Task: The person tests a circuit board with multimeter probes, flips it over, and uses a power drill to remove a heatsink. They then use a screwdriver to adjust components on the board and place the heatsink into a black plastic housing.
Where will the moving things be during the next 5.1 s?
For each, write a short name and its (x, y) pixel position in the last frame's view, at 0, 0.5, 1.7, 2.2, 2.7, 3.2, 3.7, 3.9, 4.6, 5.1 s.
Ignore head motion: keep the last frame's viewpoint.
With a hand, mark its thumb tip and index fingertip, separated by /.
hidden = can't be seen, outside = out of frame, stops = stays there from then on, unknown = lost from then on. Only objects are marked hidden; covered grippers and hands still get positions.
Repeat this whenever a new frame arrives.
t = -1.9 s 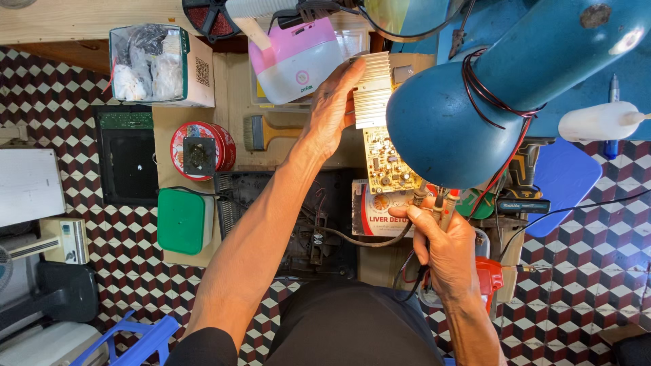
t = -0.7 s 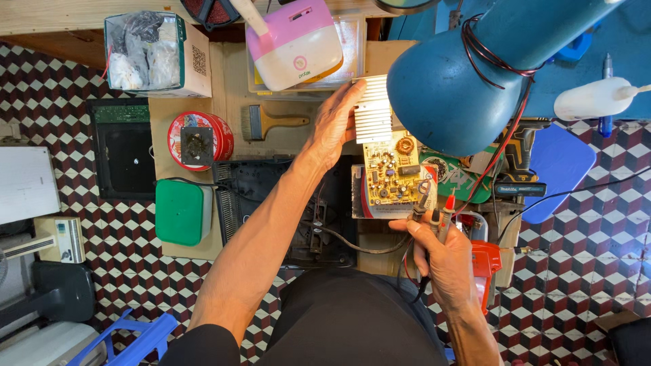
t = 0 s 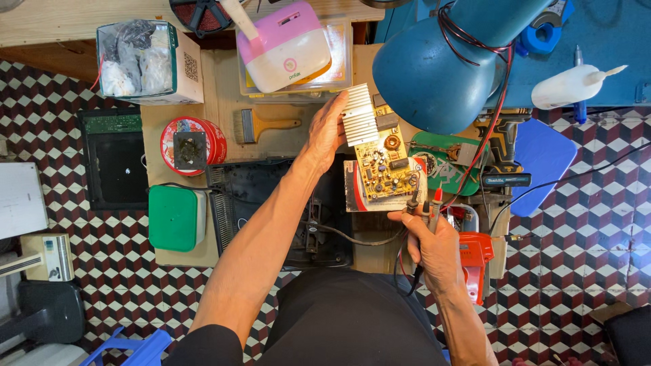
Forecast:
circuit board with heatsink: (378, 145) (379, 144) (369, 159) (369, 161) (368, 163) (367, 164) (364, 165) (364, 163) (366, 162) (366, 157)
red multimeter probe: (435, 208) (436, 212) (406, 228) (431, 228) (423, 211) (422, 210) (441, 219) (444, 212) (426, 216) (416, 214)
black multimeter probe: (425, 211) (425, 214) hidden (425, 230) hidden hidden hidden hidden hidden (408, 214)
left hand: (342, 94)/(354, 94) (345, 96)/(355, 97) (328, 119)/(339, 112) (324, 121)/(331, 117) (326, 126)/(334, 123) (323, 129)/(331, 125) (316, 134)/(329, 130) stops
right hand: (406, 215)/(394, 215) (407, 218)/(394, 217) (394, 220)/(398, 205) (411, 220)/(417, 208) (406, 207)/(413, 190) (406, 208)/(410, 189) (422, 211)/(429, 198) (420, 206)/(432, 194) (405, 205)/(423, 184) (396, 201)/(405, 187)

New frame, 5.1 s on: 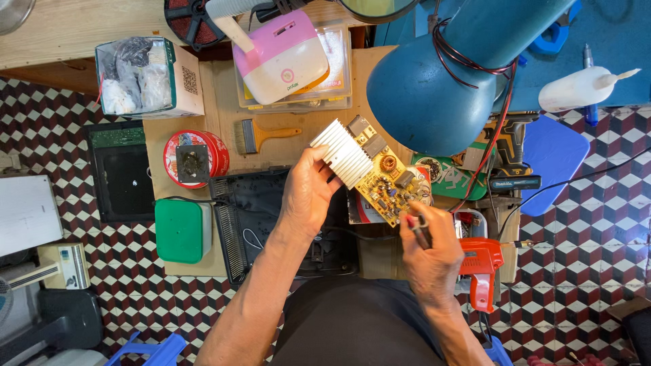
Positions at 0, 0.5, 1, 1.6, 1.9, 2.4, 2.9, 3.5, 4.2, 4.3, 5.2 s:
circuit board with heatsink: (370, 171) (375, 174) (390, 157) (399, 152) (401, 154) (397, 155) stops
red multimeter probe: (423, 230) (454, 195) (461, 187) (467, 185) (465, 188) (461, 188) (458, 188) (456, 190) (454, 191) (454, 191) (442, 199)
black multimeter probe: (415, 230) (432, 210) (448, 191) (455, 185) (452, 189) (448, 188) (446, 188) (444, 190) (441, 193) (441, 193) (432, 198)
left hand: (320, 148)/(333, 140) (318, 141)/(334, 136) (348, 116)/(363, 113) (379, 181)/(382, 154) (380, 180)/(381, 154) (380, 180)/(377, 156) (378, 180)/(377, 156) (376, 180)/(376, 155) (374, 181)/(375, 159) (374, 182)/(375, 159) (383, 197)/(378, 162)
right hand: (402, 216)/(411, 201) (441, 196)/(418, 207) (435, 191)/(419, 176) (440, 187)/(422, 175) (439, 188)/(422, 176) (436, 188)/(422, 184) (432, 189)/(417, 179) (429, 193)/(416, 186) (426, 194)/(414, 188) (424, 194)/(413, 188) (410, 198)/(413, 178)

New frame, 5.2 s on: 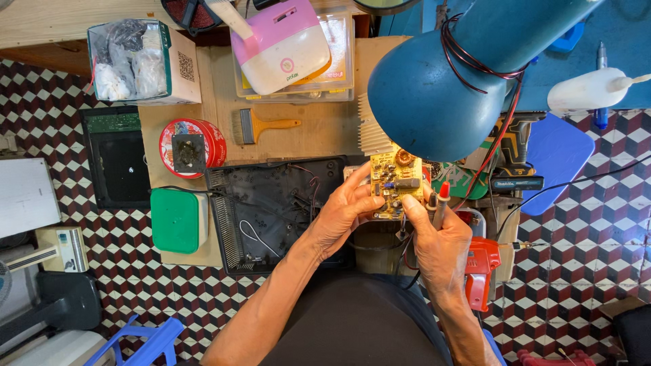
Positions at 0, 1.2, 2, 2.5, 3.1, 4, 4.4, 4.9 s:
circuit board with heatsink: (393, 159) (396, 158) (395, 157) (398, 162) (405, 171) (402, 173) (397, 177) (388, 180)
red multimeter probe: (441, 204) (455, 204) (455, 201) (451, 204) (451, 194) (454, 200) (429, 220) (417, 234)
black multimeter probe: (431, 202) (443, 204) (444, 201) (440, 203) (440, 195) (444, 203) (429, 209) (409, 216)
left hand: (380, 199)/(377, 161) (384, 195)/(377, 156) (383, 185)/(377, 156) (381, 183)/(379, 151) (385, 190)/(388, 161) (373, 187)/(387, 165) (375, 194)/(387, 172) (373, 206)/(379, 179)
right hand: (408, 202)/(412, 180) (422, 202)/(416, 186) (425, 200)/(418, 206) (420, 204)/(415, 188) (425, 194)/(413, 201) (421, 196)/(430, 182) (412, 209)/(419, 187) (402, 219)/(410, 195)

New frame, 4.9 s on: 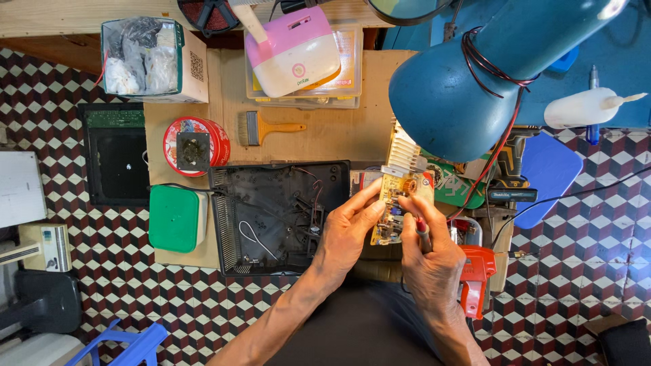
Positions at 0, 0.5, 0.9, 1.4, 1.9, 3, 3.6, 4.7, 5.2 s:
circuit board with heatsink: (397, 181) (367, 176) (379, 180) (396, 187) (398, 190) (401, 188) (411, 182) (392, 159) (390, 159)
red multimeter probe: (423, 234) (405, 223) (434, 220) (459, 217) (457, 221) (456, 221) (475, 212) (469, 181) (465, 185)
black multimeter probe: (416, 216) (396, 223) (422, 220) (447, 217) (446, 221) (447, 220) (464, 212) (457, 181) (453, 185)
left hand: (382, 204)/(387, 180) (360, 205)/(358, 176) (369, 217)/(365, 177) (377, 220)/(374, 184) (384, 221)/(380, 187) (384, 212)/(374, 183) (414, 197)/(403, 180) (403, 163)/(390, 154) (397, 167)/(389, 159)
right hand: (409, 219)/(417, 195) (374, 221)/(382, 191) (400, 220)/(407, 192) (422, 217)/(418, 199) (424, 222)/(418, 204) (426, 223)/(419, 203) (444, 216)/(435, 198) (436, 186)/(428, 176) (428, 188)/(419, 173)

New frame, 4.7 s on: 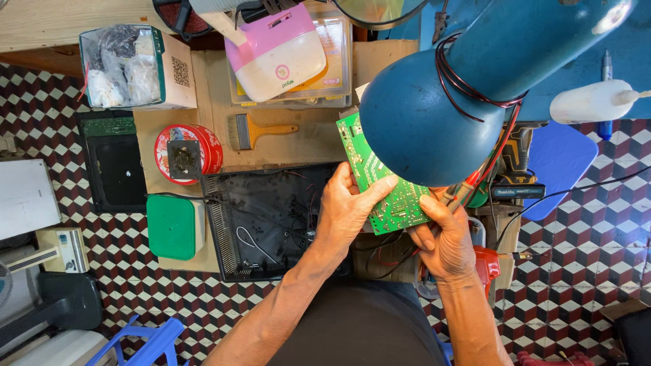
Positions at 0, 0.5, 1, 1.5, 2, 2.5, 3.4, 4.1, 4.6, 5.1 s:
circuit board with heatsink: (379, 173) (377, 173) (379, 184) (384, 202) (390, 207) (392, 219) stops
red multimeter probe: (463, 193) (459, 198) (456, 213) (450, 236) (454, 281) (399, 248) (407, 297) (365, 270) (353, 228) (360, 228)
black multimeter probe: (451, 193) (446, 198) (444, 214) (440, 236) (447, 283) (419, 252) (529, 361) (470, 289) (462, 241) (452, 237)
left hand: (390, 179)/(379, 166) (385, 182)/(378, 171) (382, 199)/(363, 173) (380, 221)/(354, 184) (376, 230)/(350, 189) (386, 252)/(396, 238) (386, 269)/(395, 264) (386, 252)/(380, 237) (387, 220)/(382, 211) (391, 221)/(387, 212)
right hand: (428, 200)/(419, 188) (419, 203)/(411, 184) (415, 220)/(410, 191) (413, 241)/(409, 216) (480, 268)/(435, 245) (408, 252)/(400, 250) (556, 351)/(560, 327) (459, 268)/(478, 250) (437, 228)/(435, 215) (429, 228)/(429, 216)

